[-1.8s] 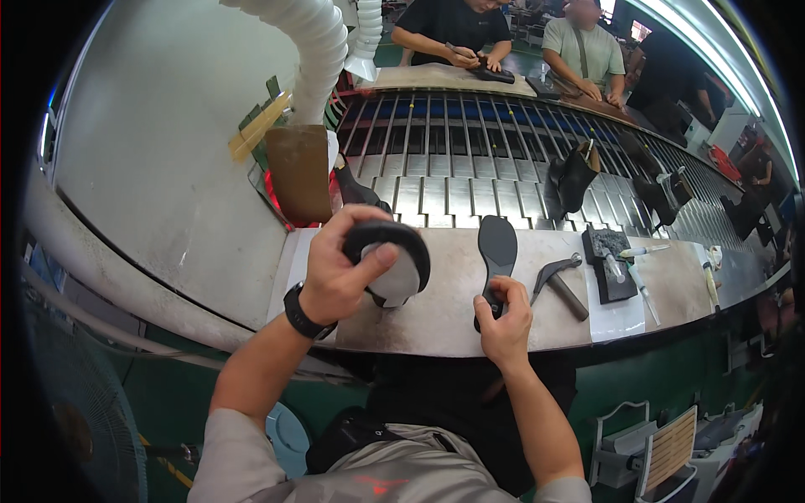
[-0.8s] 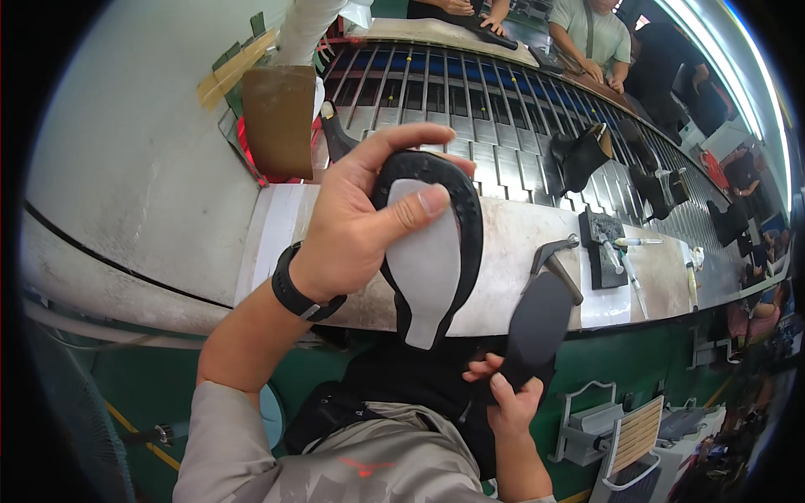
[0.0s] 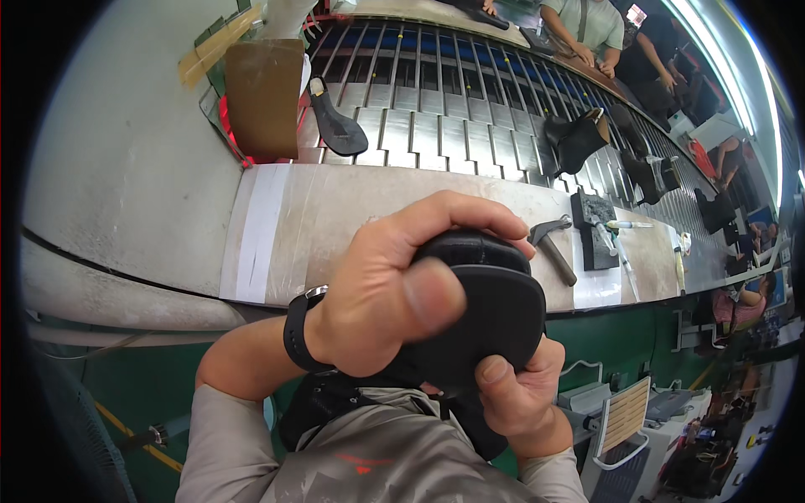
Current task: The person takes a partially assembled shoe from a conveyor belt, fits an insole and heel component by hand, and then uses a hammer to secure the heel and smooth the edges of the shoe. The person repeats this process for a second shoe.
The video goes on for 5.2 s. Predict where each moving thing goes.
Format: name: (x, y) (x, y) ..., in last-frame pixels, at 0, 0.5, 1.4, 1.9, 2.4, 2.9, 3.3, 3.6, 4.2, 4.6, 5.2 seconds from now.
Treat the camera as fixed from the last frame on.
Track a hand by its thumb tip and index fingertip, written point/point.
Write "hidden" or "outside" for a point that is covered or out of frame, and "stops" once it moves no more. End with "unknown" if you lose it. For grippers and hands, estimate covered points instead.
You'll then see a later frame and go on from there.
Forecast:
black leather ankle boot: (463, 251) (459, 258) (472, 245) (478, 241) (480, 248) (451, 277) (399, 293) (408, 290) (395, 283) (431, 238) (426, 254)
black sole with heel: (484, 327) (478, 322) (531, 273) (546, 260) (552, 246) (498, 331) (432, 347) (421, 347) (364, 351) (418, 278) (419, 280)
left hand: (476, 266)/(500, 210) (480, 368)/(510, 245) (494, 114)/(548, 147) (528, 123)/(553, 138) (538, 151)/(559, 143) (455, 325)/(491, 224) (379, 334)/(427, 251) (380, 331)/(417, 253) (329, 296)/(333, 270) (379, 285)/(384, 255) (393, 286)/(389, 261)
right hand: (482, 349)/(450, 339) (488, 356)/(454, 342) (558, 244)/(519, 235) (568, 223)/(528, 227) (570, 216)/(537, 218) (524, 338)/(491, 311) (434, 362)/(433, 361) (418, 357)/(424, 366) (369, 362)/(393, 358) (438, 278)/(448, 269) (439, 281)/(447, 271)

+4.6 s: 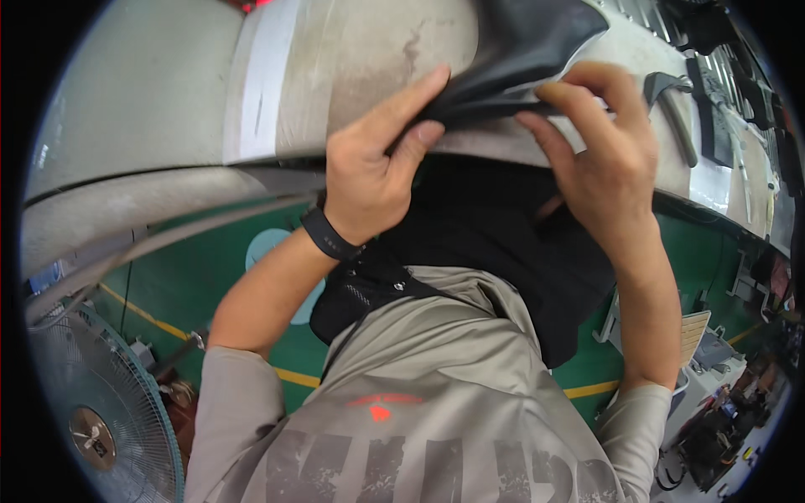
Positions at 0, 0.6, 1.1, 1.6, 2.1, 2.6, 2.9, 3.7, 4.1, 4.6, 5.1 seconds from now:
black leather ankle boot: (518, 48) (511, 70) (512, 66) (520, 56) (536, 52) (539, 49) (539, 43) (555, 59) (542, 59) (512, 48) (518, 43)
black sole with heel: (497, 111) (498, 116) (502, 109) (506, 108) (532, 105) (542, 101) (545, 99) (554, 96) (631, 99) (555, 98) (533, 94)
left hand: (434, 120)/(440, 72) (456, 122)/(448, 80) (471, 111)/(461, 78) (488, 110)/(468, 76) (499, 97)/(500, 70) (508, 91)/(512, 68) (514, 90)/(518, 66) (574, 42)/(543, 21) (612, 21)/outside outside/(546, 16) outside/(536, 22)
right hand: (531, 111)/(551, 95) (532, 117)/(549, 99) (535, 112)/(551, 93) (531, 102)/(550, 90) (555, 100)/(579, 85) (560, 113)/(581, 88) (563, 107)/(587, 92) (580, 103)/(605, 86) (687, 100)/(702, 75) (564, 118)/(592, 72) (543, 94)/(559, 62)

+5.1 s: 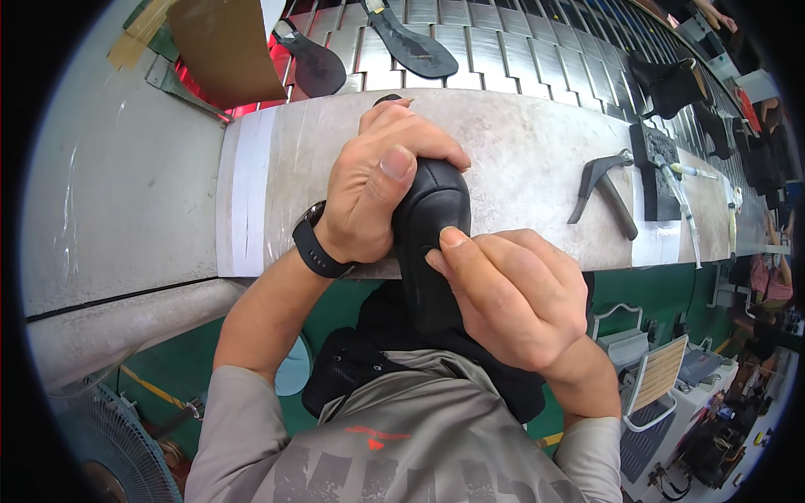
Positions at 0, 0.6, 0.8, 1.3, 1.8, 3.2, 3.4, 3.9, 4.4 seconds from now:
black leather ankle boot: (428, 207) (464, 185) (469, 190) (473, 194) (479, 209) (483, 205) (482, 205) (471, 183) (462, 188)
black sole with heel: (438, 258) (500, 195) (505, 198) (509, 197) (513, 212) (517, 200) (515, 205) (510, 197) (475, 228)
left hand: (409, 152)/(453, 163) (516, 75)/(502, 92) (517, 76)/(504, 93) (512, 103)/(517, 87) (525, 100)/(523, 82) (522, 104)/(524, 85) (520, 103)/(522, 86) (504, 112)/(467, 51) (448, 270)/(448, 183)
right hand: (451, 247)/(457, 231) (507, 129)/(526, 131) (502, 144)/(526, 188) (494, 146)/(540, 189) (495, 166)/(542, 203) (477, 236)/(549, 213) (483, 251)/(542, 213) (495, 159)/(519, 149) (498, 227)/(524, 147)

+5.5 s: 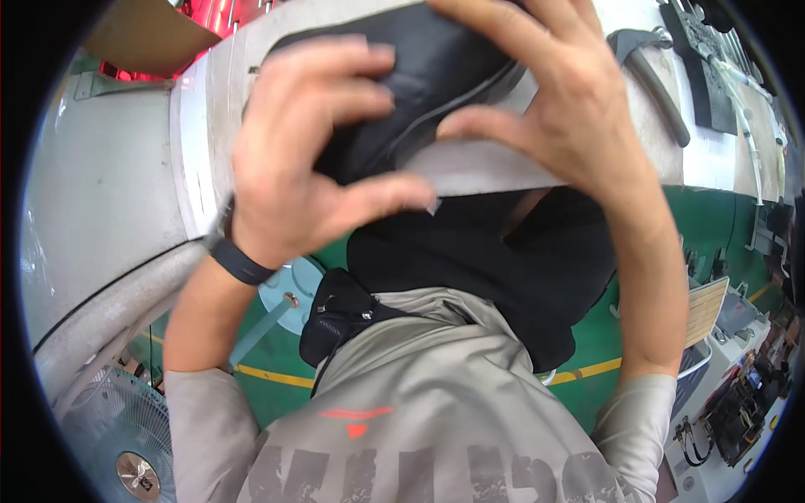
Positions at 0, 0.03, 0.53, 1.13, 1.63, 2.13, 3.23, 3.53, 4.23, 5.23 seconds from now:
black leather ankle boot: (415, 75) (416, 79) (424, 71) (434, 58) (440, 42) (440, 41) (496, 108) (506, 105) (512, 110) (515, 107)
black sole with heel: (434, 128) (435, 125) (442, 113) (434, 118) (437, 114) (433, 112) (499, 169) (514, 164) (540, 149) (550, 139)
shoemaker's hammer: hidden hidden hidden hidden hidden hidden (588, 267) (613, 248) (672, 195) (675, 198)
left hand: (425, 201)/(394, 71) (432, 182)/(398, 35) (427, 140)/outside (485, 115)/outside (509, 91)/(448, 7) (495, 77)/(451, 6) (523, 133)/(538, 40) (524, 134)/(537, 42) (531, 150)/(538, 48) (537, 149)/(532, 38)
right hand: (458, 113)/(447, 3) (463, 110)/outside (457, 101)/outside (525, 79)/(535, 39) (527, 66)/(536, 36) (535, 63)/(540, 32) (542, 221)/(588, 183) (558, 205)/(597, 159) (625, 180)/(642, 134) (624, 150)/(635, 100)

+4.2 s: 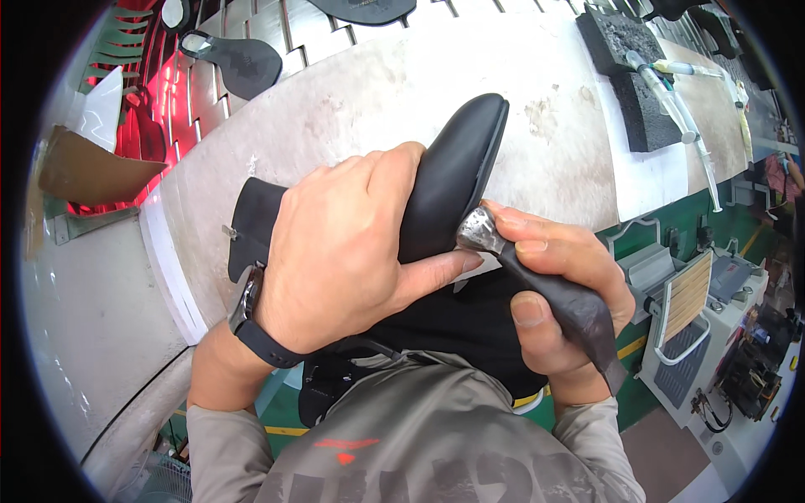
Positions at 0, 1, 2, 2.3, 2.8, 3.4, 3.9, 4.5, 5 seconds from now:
black leather ankle boot: (409, 226) (410, 226) (359, 246) (350, 249) (349, 246) (360, 224) (303, 368) (302, 240) (301, 237)
black sole with heel: (440, 258) (447, 247) (418, 269) (412, 268) (409, 260) (396, 257) (460, 385) (414, 265) (402, 245)
shoemaker's hammer: (560, 299) (556, 319) (432, 389) (435, 391) (547, 327) (575, 144) hidden (531, 450) (509, 410)
left hand: (437, 253)/(425, 153) (441, 254)/(415, 146) (459, 215)/(420, 147) (458, 212)/(417, 148) (454, 197)/(417, 149) (449, 217)/(420, 112) (487, 356)/(606, 334) (421, 305)/(372, 282) (404, 282)/(368, 259)
right hand: (508, 293)/(525, 242) (496, 276)/(503, 225) (400, 348)/(405, 328) (397, 351)/(392, 339) (500, 273)/(526, 235) (556, 94)/(540, 93) unknown

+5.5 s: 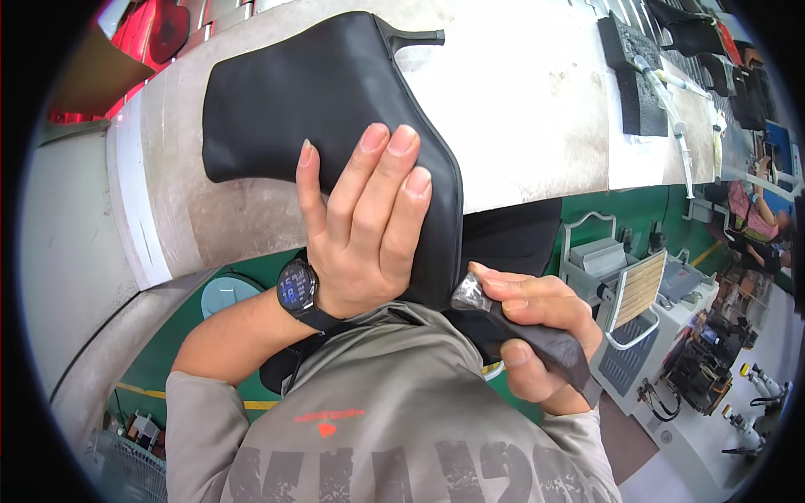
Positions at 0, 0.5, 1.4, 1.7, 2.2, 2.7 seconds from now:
black leather ankle boot: (340, 126) (339, 120) (346, 148) (335, 131) (332, 128) (134, 132)
black sole with heel: (443, 148) (428, 148) (438, 161) (427, 150) (435, 148) (171, 215)
shoemaker's hammer: (541, 340) (566, 115) outside (545, 84) (595, 361) (552, 83)
left hand: (409, 189)/(423, 164) (409, 207)/(423, 186) (432, 239)/(445, 219) (414, 217)/(424, 191) (438, 225)/(412, 165) (95, 349)/(116, 123)
right hand: (495, 341)/(511, 298) (530, 132)/(501, 116) (460, 42)/(440, 51) (500, 127)/(479, 109) (561, 367)/(568, 314) (484, 150)/(489, 89)

